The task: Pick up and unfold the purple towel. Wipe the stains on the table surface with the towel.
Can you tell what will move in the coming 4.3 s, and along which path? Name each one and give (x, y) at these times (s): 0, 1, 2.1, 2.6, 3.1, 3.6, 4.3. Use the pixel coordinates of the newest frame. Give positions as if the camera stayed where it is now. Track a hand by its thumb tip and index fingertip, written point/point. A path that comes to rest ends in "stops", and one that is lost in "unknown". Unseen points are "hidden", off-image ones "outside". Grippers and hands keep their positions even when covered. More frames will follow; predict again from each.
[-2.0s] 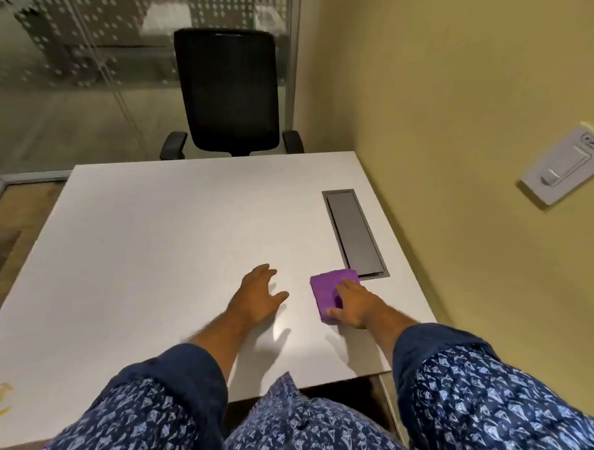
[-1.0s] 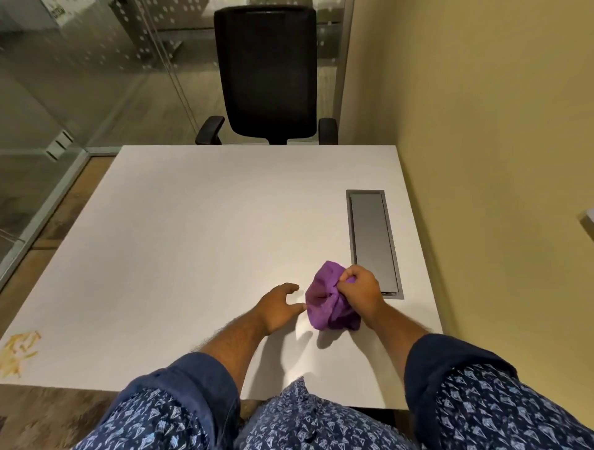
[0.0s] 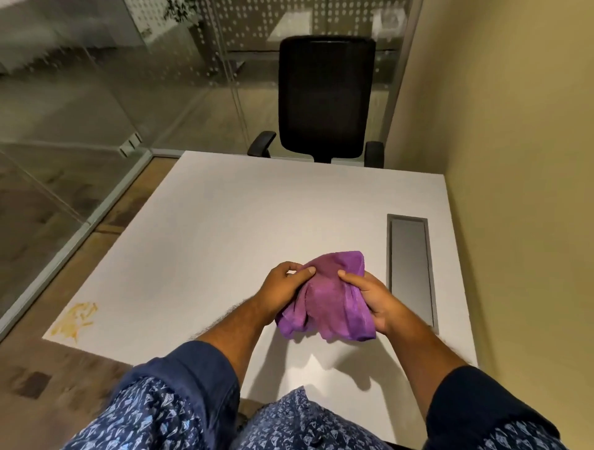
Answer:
purple towel: (327, 297) (137, 348) (102, 293) (113, 289) (98, 302) (63, 333) (110, 314)
left hand: (314, 268)/(309, 276) (106, 325)/(119, 311) (46, 320)/(53, 317) (39, 303)/(45, 300) (74, 274)/(81, 271) (122, 274)/(140, 259) (129, 268)/(146, 255)
right hand: (334, 275)/(328, 272) (112, 332)/(113, 328) (102, 268)/(108, 275) (126, 267)/(120, 270) (114, 295)/(111, 292) (77, 339)/(77, 332) (79, 323)/(113, 318)

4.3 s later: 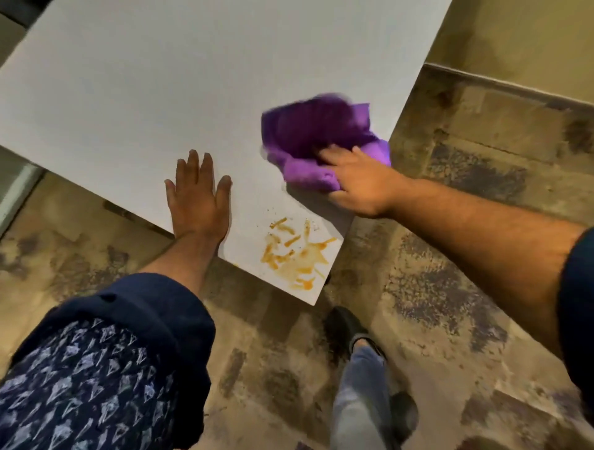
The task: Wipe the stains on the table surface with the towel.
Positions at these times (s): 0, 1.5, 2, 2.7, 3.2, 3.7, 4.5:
purple towel: (320, 139) (307, 207) (294, 259) (294, 210) (301, 267) (288, 225) (318, 192)
left hand: (221, 177)/(202, 156) (229, 184)/(213, 155) stops
right hand: (324, 194)/(314, 174) (304, 241)/(288, 212) (289, 295)/(272, 265) (276, 248)/(267, 208) (307, 312)/(285, 275) (255, 255)/(257, 216) (292, 225)/(293, 192)

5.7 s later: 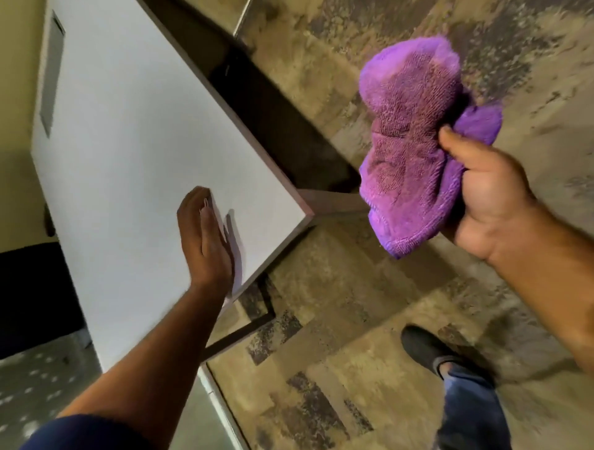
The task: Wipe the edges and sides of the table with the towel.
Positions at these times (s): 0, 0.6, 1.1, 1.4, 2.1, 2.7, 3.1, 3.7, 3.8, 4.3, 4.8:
purple towel: (420, 144) (369, 115) (313, 122) (266, 131) (353, 204) (381, 244) (372, 280) (322, 221) (307, 226) (258, 312) (276, 260)
left hand: (205, 214)/(205, 196) (211, 214)/(192, 194) (209, 217)/(195, 196) (209, 214)/(194, 196) (209, 215)/(194, 196) (208, 213)/(205, 197) (209, 238)/(200, 207) (207, 234)/(204, 208) (206, 234)/(204, 208) (190, 243)/(202, 227) (191, 249)/(203, 238)
right hand: (435, 135)/(408, 133) (380, 101)/(365, 100) (310, 110)/(299, 109) (271, 142)/(257, 123) (360, 208)/(345, 200) (377, 247)/(369, 238) (366, 274)/(370, 262) (320, 246)/(318, 214) (301, 259)/(301, 223) (253, 340)/(240, 308) (252, 294)/(261, 262)

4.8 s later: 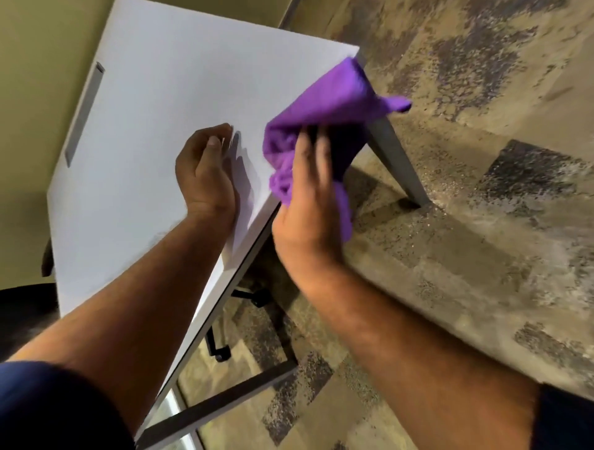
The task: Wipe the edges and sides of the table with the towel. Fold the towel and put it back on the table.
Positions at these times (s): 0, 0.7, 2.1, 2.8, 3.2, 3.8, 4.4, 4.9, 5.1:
purple towel: (323, 130) (423, 82) outside outside (227, 52) (220, 176) (8, 51) outside outside
left hand: (217, 149)/(232, 138) (237, 129)/(227, 115) (243, 105)/(211, 104) (229, 108)/(208, 106) (205, 109)/(203, 107) (180, 211)/(180, 190) outside outside outside
right hand: (292, 197)/(305, 137) (403, 105)/(414, 68) (275, 9)/(265, 21) outside (250, 111)/(203, 106) (254, 235)/(211, 242) outside/(21, 41) outside outside

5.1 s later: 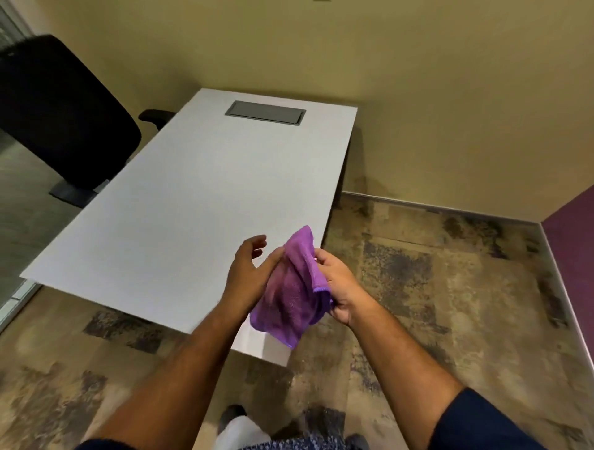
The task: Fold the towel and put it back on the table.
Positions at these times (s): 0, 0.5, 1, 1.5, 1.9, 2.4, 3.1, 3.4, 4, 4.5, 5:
purple towel: (291, 289) (295, 226) (303, 192) (341, 155) (353, 154) (331, 112) (310, 102) (309, 94) (306, 89) (301, 104) (303, 123)
left hand: (289, 252)/(274, 239) (265, 213)/(276, 200) (300, 190)/(296, 173) (301, 128)/(315, 146) (345, 153)/(321, 145) (312, 106)/(311, 106) (308, 101)/(285, 102) (299, 84)/(297, 88) (299, 77)/(294, 81) (296, 98)/(284, 108) (312, 126)/(293, 122)
right hand: (298, 261)/(295, 255) (316, 205)/(307, 207) (320, 182)/(312, 170) (359, 134)/(357, 139) (363, 138)/(355, 124) (344, 104)/(343, 101) (325, 99)/(314, 100) (320, 91)/(309, 94) (302, 86)/(301, 94) (308, 101)/(299, 96) (306, 122)/(294, 117)

